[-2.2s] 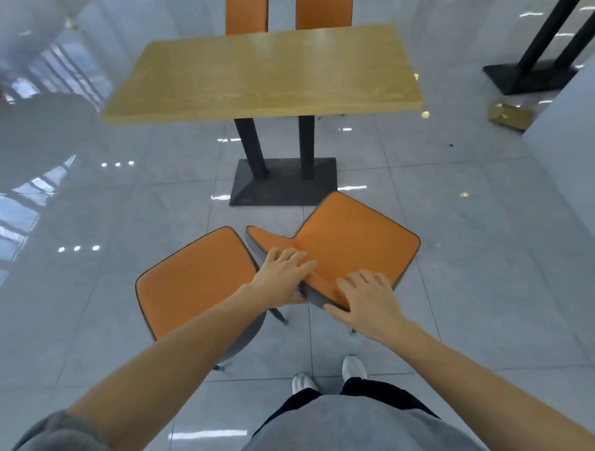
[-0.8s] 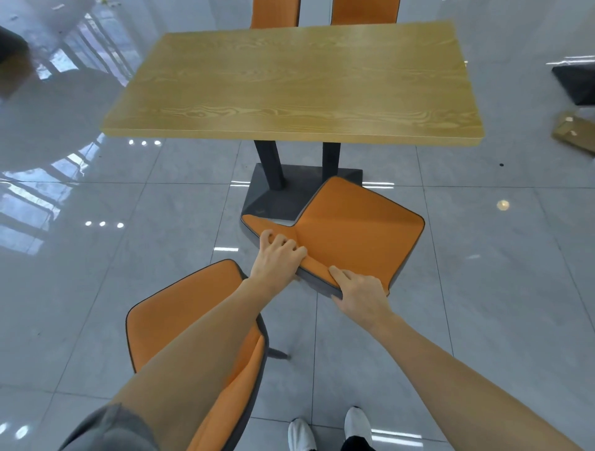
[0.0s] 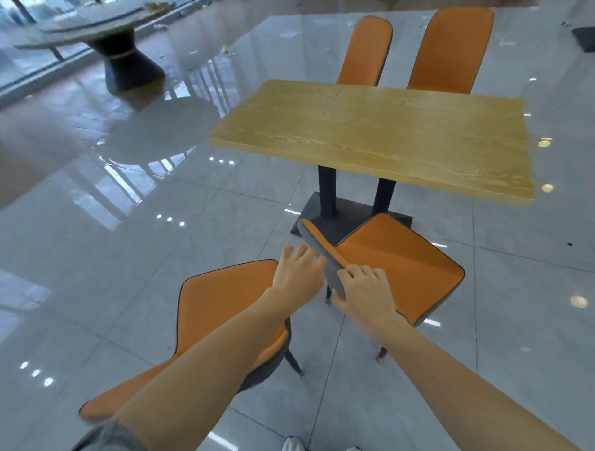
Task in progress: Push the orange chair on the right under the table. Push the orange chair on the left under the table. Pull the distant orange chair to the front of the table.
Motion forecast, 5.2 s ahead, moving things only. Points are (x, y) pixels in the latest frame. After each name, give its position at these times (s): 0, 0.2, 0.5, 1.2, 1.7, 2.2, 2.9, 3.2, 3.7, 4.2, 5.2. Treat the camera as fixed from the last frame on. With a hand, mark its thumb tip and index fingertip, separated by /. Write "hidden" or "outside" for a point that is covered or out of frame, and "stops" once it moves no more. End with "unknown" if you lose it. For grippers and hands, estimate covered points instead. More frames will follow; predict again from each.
orange chair with grey back: (218, 330) (218, 330) (218, 330) (215, 340) (224, 305) (247, 255) (262, 231) (261, 232) (283, 235) stops
left hand: (320, 268)/(317, 258) (277, 287)/(275, 277) (189, 353)/(187, 335) (127, 437)/(127, 425) (148, 363)/(147, 355) (183, 284)/(187, 274) (208, 247)/(210, 237) (206, 246)/(208, 236) (178, 214)/(180, 213) (119, 185)/(120, 183) (171, 91)/(174, 90)
right hand: (338, 296)/(345, 285) (298, 314)/(307, 305) (200, 377)/(211, 355) (205, 405)/(206, 394) (222, 344)/(218, 336) (245, 276)/(245, 265) (260, 246)/(260, 232) (255, 244)/(257, 230) (189, 215)/(200, 214) (131, 179)/(136, 177) (178, 92)/(183, 93)

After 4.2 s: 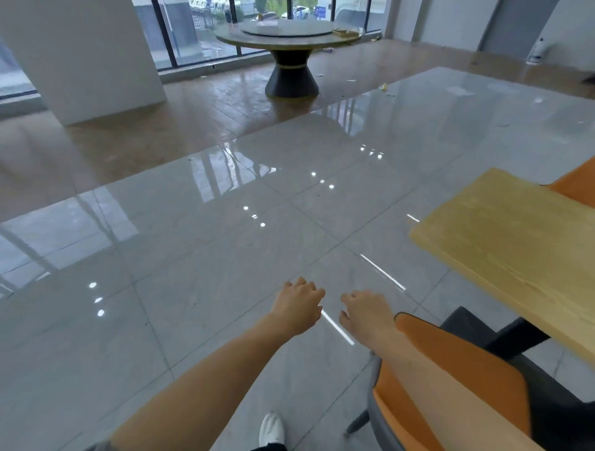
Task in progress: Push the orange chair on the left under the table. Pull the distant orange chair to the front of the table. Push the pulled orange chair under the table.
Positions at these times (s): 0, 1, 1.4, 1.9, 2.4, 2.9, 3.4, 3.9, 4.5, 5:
orange chair with grey back: (576, 184) (576, 184) (576, 184) (576, 184) (576, 184) (576, 184) (576, 184) (576, 184) (590, 196) (588, 203)
left hand: (320, 303)/(318, 292) (390, 155)/(391, 154) (429, 141)/(430, 142) (487, 120)/(488, 122) (562, 107)/(563, 109) outside outside outside outside outside
right hand: (342, 304)/(344, 295) (398, 160)/(401, 161) (438, 147)/(441, 150) (492, 127)/(491, 129) (564, 113)/(563, 117) outside outside outside outside outside

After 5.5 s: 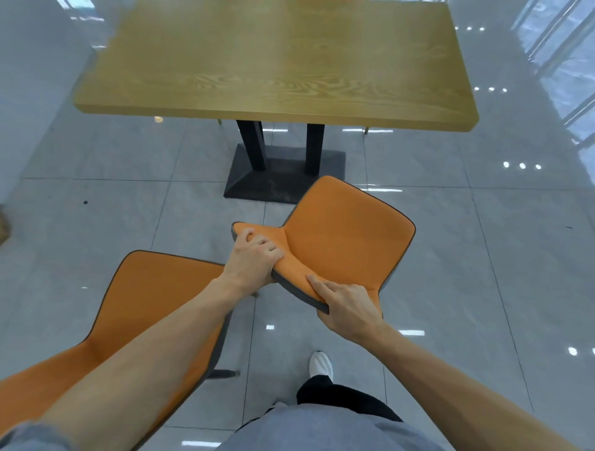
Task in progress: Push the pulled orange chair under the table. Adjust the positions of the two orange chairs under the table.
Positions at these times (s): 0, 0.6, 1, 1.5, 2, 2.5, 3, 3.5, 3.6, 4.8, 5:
orange chair with grey back: (330, 249) (328, 224) (331, 222) stops
orange chair with grey back: (130, 330) (130, 330) (130, 330) (130, 330) (130, 330) (138, 348) (138, 319) (156, 266) (163, 253) (185, 199) (186, 199)
left hand: (273, 282)/(274, 263) (279, 242)/(278, 226) (281, 237)/(284, 218) (197, 283)/(196, 272) outside outside outside (13, 318)/(21, 305) (25, 296)/(33, 283) (90, 218)/(101, 192) (72, 216)/(88, 180)
right hand: (320, 309)/(311, 277) (321, 259)/(311, 230) (312, 254)/(313, 227) (230, 290)/(238, 286) outside/(0, 442) outside outside/(18, 435) (45, 343)/(53, 329) (62, 321)/(66, 307) (114, 227)/(126, 197) (107, 232)/(119, 192)

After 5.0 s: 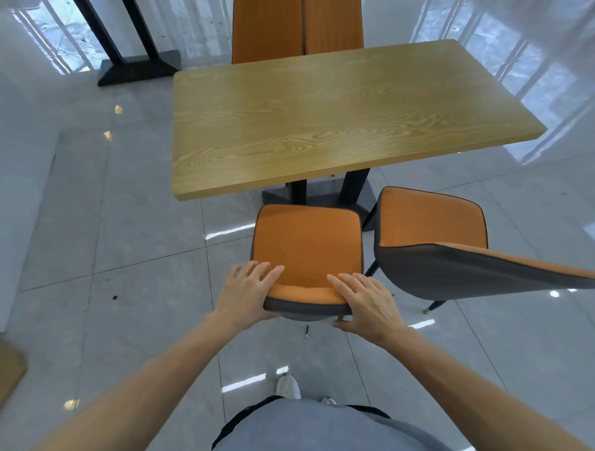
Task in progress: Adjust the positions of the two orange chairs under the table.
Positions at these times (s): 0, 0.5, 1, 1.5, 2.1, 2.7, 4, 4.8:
orange chair with grey back: (439, 253) (439, 253) (439, 253) (439, 253) (439, 253) (435, 246) (416, 239) (405, 237)
orange chair with grey back: (305, 263) (307, 259) (315, 250) (315, 253) (310, 249) stops
left hand: (276, 320)/(275, 275) (290, 302)/(285, 292) (324, 292)/(319, 279) (326, 291)/(318, 276) (409, 257)/(398, 247) (499, 277)/(499, 248) (511, 262)/(517, 258) (515, 256)/(504, 244)
right hand: (335, 325)/(333, 278) (358, 293)/(353, 283) (385, 266)/(379, 258) (384, 272)/(376, 258) (430, 250)/(433, 247) (528, 285)/(522, 253) (559, 256)/(549, 238) (551, 251)/(538, 234)

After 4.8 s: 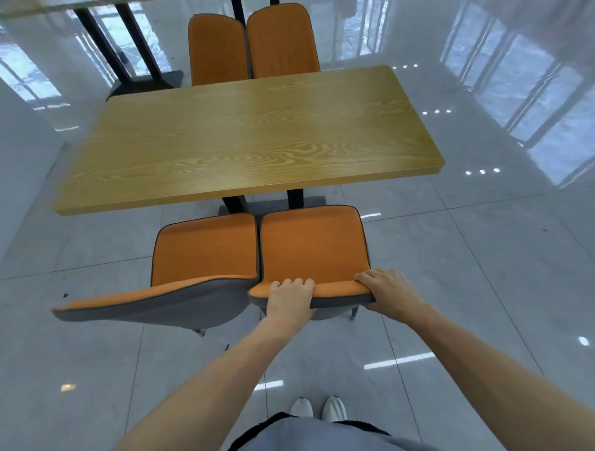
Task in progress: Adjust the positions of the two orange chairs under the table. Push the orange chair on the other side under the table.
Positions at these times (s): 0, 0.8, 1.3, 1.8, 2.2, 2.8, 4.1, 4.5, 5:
orange chair with grey back: (313, 265) (298, 84) stops
left hand: (315, 302)/(308, 287) (448, 240)/(443, 235) (534, 160)/(529, 157) (509, 92)/(500, 97) (472, 62)/(464, 68) (417, 7)/(413, 15) outside outside outside
right hand: (359, 300)/(353, 280) (472, 244)/(471, 239) (559, 170)/(555, 167) (529, 97)/(526, 99) (491, 61)/(488, 64) (425, 9)/(421, 12) outside outside outside

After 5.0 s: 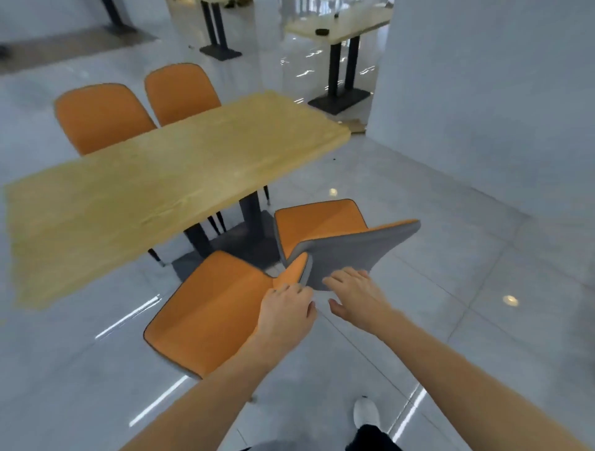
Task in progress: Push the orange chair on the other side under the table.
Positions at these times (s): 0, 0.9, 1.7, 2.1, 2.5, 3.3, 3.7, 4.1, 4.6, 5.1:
orange chair with grey back: (335, 242) (335, 242) (335, 242) (335, 242) (335, 242) (335, 242) (335, 242) (341, 236) (343, 233) (333, 227)
orange chair with grey back: (228, 312) (236, 317) (231, 289) (230, 293) (228, 293) (226, 299) stops
left hand: (311, 302)/(305, 309) (274, 367)/(261, 351) (221, 335)/(217, 321) (226, 351)/(223, 331) (222, 346)/(219, 328) (278, 259)/(275, 263) (329, 244)/(325, 232) (348, 248)/(338, 234) (339, 247)/(339, 242) (348, 239)/(349, 235)
right hand: (330, 297)/(325, 280) (307, 286)/(302, 286) (285, 289)/(275, 277) (286, 293)/(276, 283) (286, 293)/(272, 280) (299, 254)/(296, 252) (350, 240)/(345, 231) (377, 244)/(364, 225) (397, 247)/(389, 233) (396, 226)/(386, 217)

